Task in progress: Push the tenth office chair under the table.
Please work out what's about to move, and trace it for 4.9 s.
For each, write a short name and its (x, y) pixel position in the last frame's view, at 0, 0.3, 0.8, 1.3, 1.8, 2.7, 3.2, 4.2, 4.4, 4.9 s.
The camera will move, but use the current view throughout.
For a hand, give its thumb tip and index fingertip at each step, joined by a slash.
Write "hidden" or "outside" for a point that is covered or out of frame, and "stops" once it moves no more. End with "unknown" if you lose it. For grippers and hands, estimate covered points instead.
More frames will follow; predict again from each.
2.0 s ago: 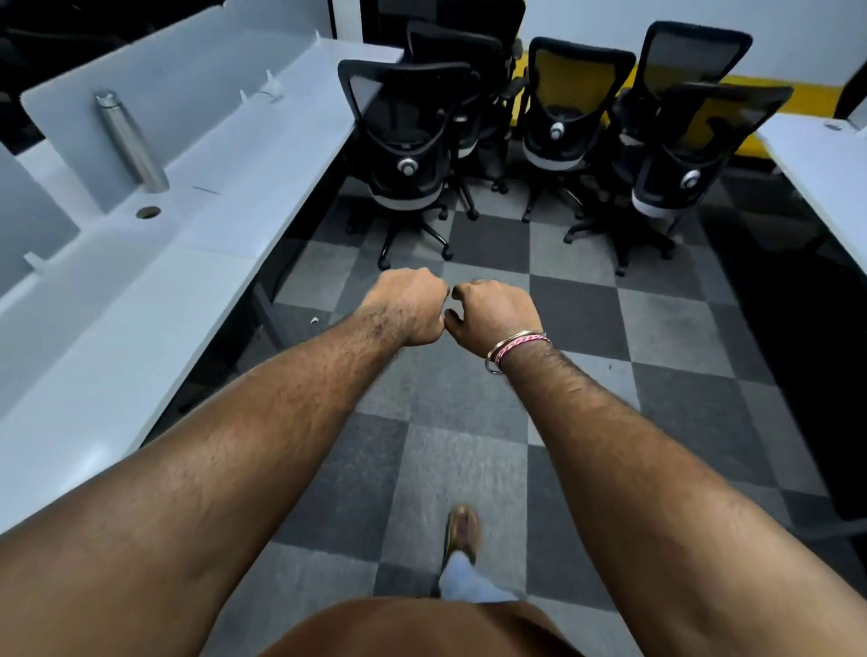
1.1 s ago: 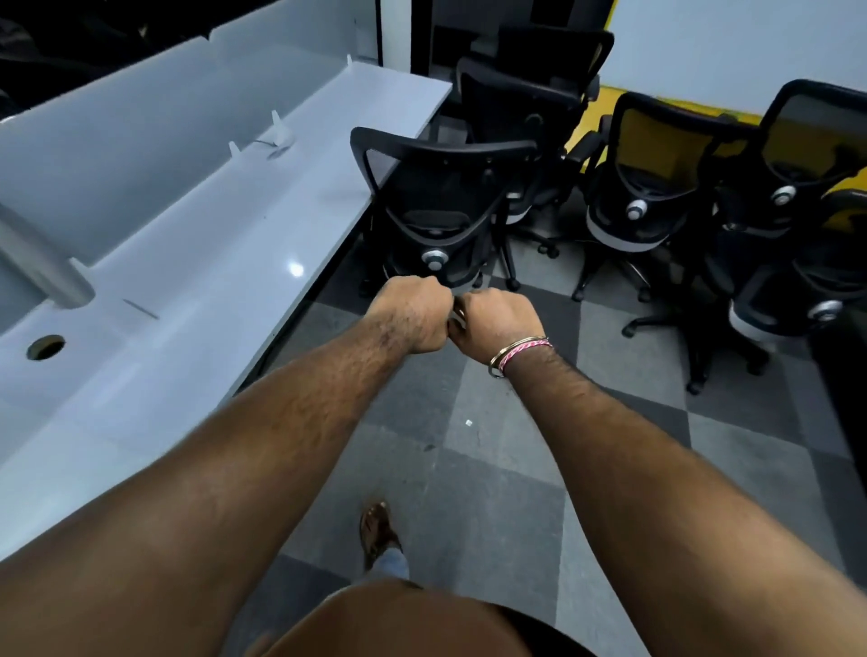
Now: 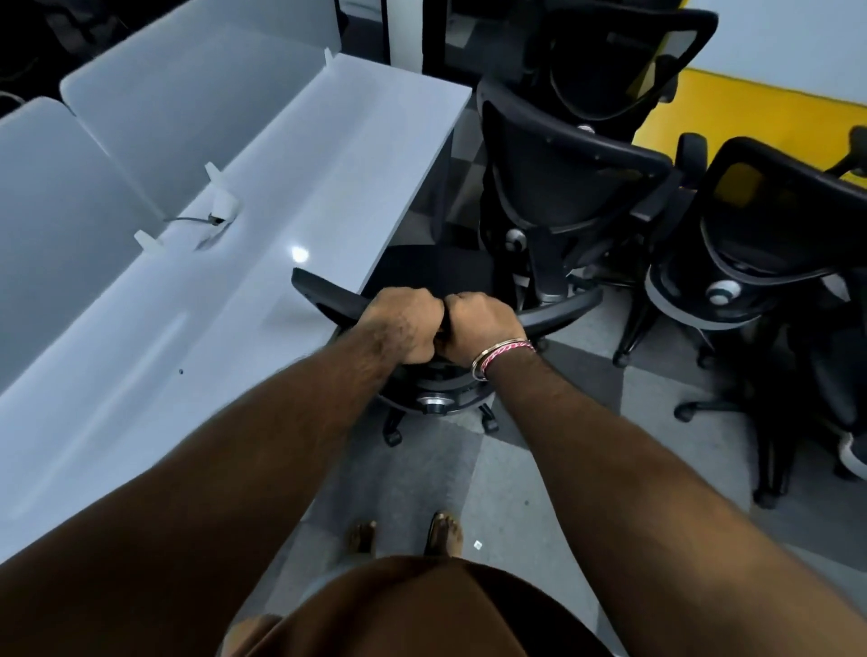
black mesh-back office chair: (440, 322) (444, 330) (448, 335) (453, 362) (473, 424) outside outside outside outside outside
left hand: (422, 334)/(420, 329) (424, 319)/(415, 320) (421, 339)/(410, 334) (409, 397)/(394, 393) (433, 536)/(418, 528) outside outside outside outside outside
right hand: (436, 332)/(450, 317) (437, 319)/(452, 313) (438, 332)/(451, 335) (427, 393)/(440, 399) (454, 536)/(465, 545) outside outside outside outside outside

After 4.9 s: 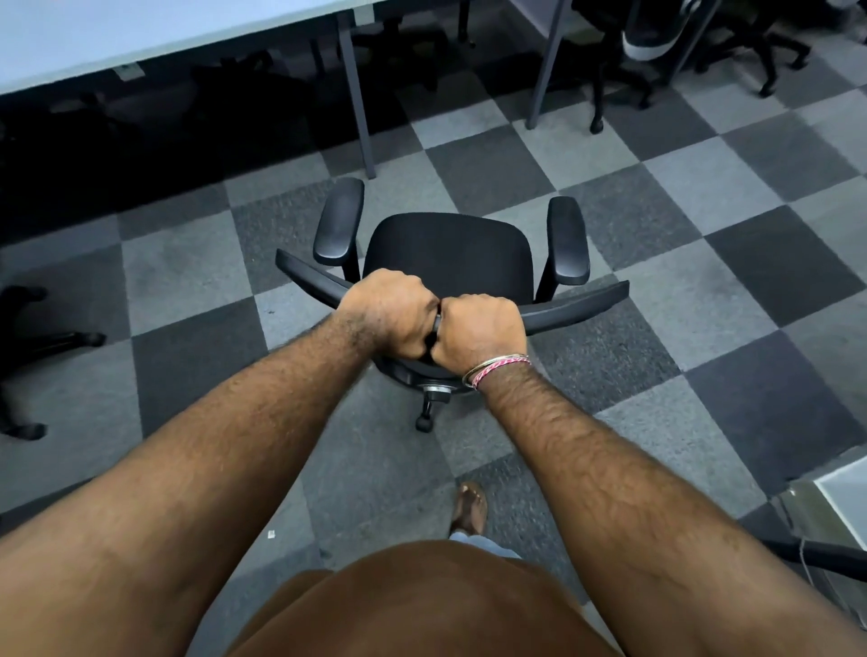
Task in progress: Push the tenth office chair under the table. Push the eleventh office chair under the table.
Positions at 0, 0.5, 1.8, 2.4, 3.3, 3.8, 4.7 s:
black mesh-back office chair: (444, 301) (507, 198) outside outside outside outside outside
left hand: (433, 330)/(416, 322) (487, 225)/(473, 219) outside outside outside outside outside
right hand: (447, 333)/(453, 327) (502, 230)/(506, 225) (571, 3)/outside outside outside outside outside

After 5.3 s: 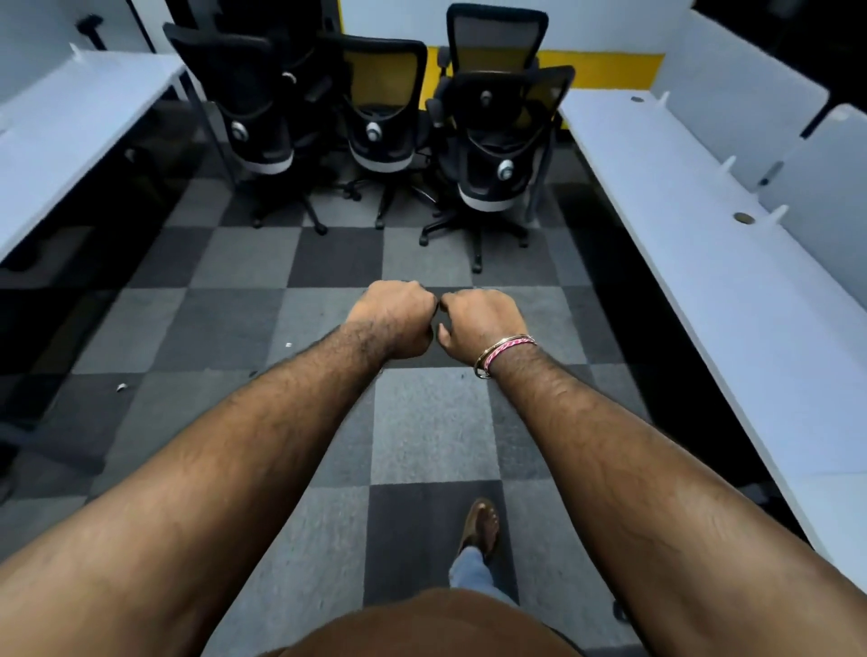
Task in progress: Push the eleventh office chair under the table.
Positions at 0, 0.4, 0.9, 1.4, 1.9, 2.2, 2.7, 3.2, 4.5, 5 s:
black mesh-back office chair: (497, 149) (497, 149) (497, 149) (497, 149) (497, 149) (495, 148) (494, 159) (490, 162) (442, 228) (397, 267)
left hand: (422, 321)/(421, 316) (478, 216)/(472, 216) (493, 146)/(491, 148) (506, 103)/(502, 106) (524, 77)/(520, 76) (521, 63)/(518, 58) (509, 78)/(507, 80) (517, 84)/(513, 86) (493, 158)/(490, 158) (471, 189)/(474, 184)
right hand: (442, 321)/(451, 311) (488, 220)/(492, 217) (503, 146)/(506, 146) (513, 107)/(514, 109) (532, 71)/(532, 71) (526, 58)/(524, 54) (517, 78)/(518, 80) (521, 82)/(522, 85) (500, 154)/(502, 152) (475, 184)/(476, 180)

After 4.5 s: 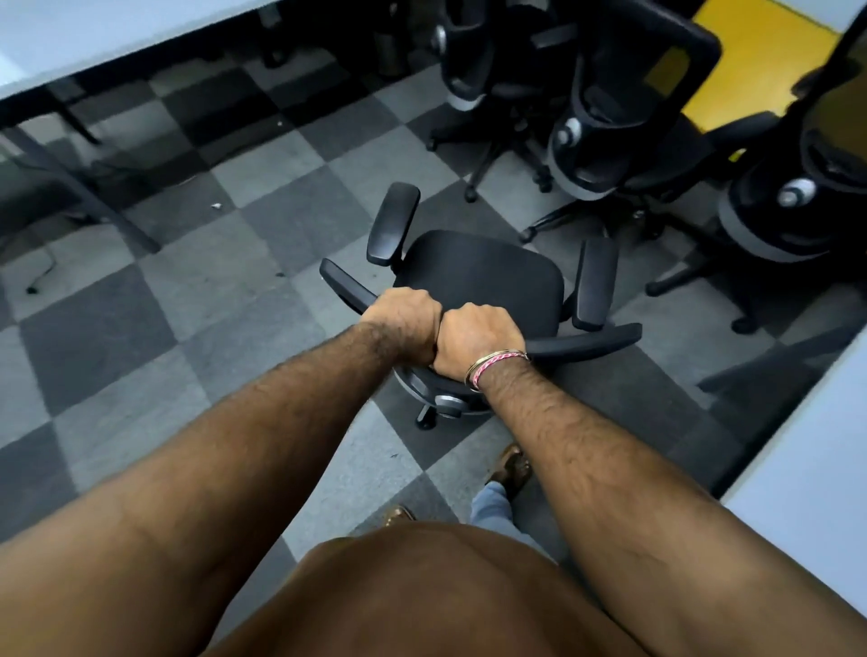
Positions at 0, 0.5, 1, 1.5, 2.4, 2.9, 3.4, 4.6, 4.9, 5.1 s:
black mesh-back office chair: (474, 318) (351, 320) (262, 324) (208, 327) (2, 304) outside outside outside outside outside
left hand: (433, 337)/(424, 334) (311, 356)/(297, 360) (227, 357)/(215, 363) (192, 342)/(184, 347) outside outside outside outside outside outside
right hand: (440, 343)/(452, 341) (315, 356)/(329, 352) (235, 350)/(245, 343) (201, 332)/(209, 320) outside outside outside outside outside outside

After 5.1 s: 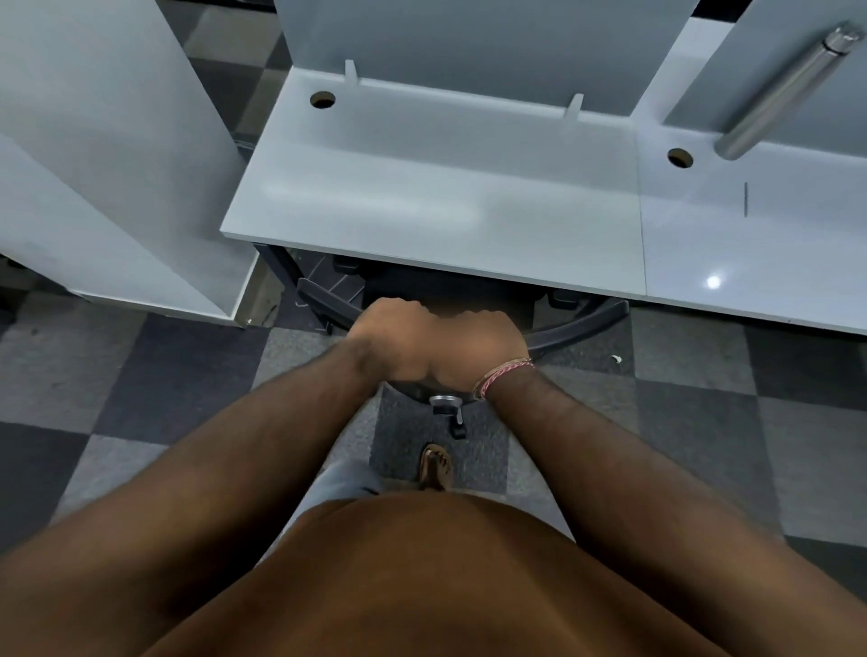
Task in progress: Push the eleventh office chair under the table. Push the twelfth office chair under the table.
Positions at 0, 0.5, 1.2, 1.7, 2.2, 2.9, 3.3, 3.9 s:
black mesh-back office chair: (451, 336) (454, 341) (491, 369) stops
left hand: (426, 348)/(416, 348) (436, 364)/(439, 351) outside outside outside outside outside outside
right hand: (437, 351)/(456, 351) (448, 369)/(468, 348) outside outside outside outside outside outside

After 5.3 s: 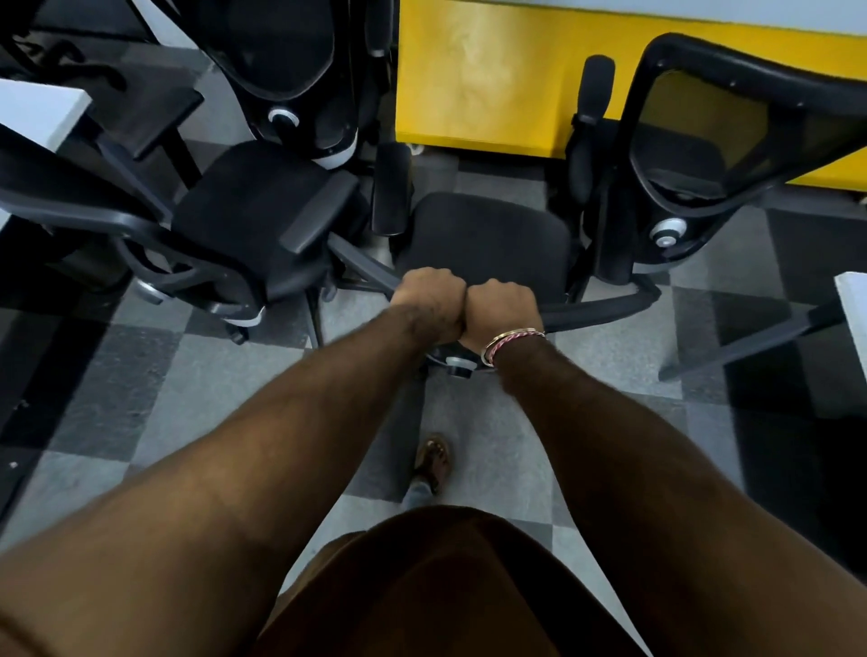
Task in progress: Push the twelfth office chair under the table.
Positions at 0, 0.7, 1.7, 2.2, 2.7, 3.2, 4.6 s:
black mesh-back office chair: (481, 282) (482, 403) (502, 638) outside outside outside outside
left hand: (454, 313)/(446, 311) (485, 557)/(470, 550) outside outside outside outside outside
right hand: (465, 318)/(475, 317) (498, 568)/(515, 562) outside outside outside outside outside

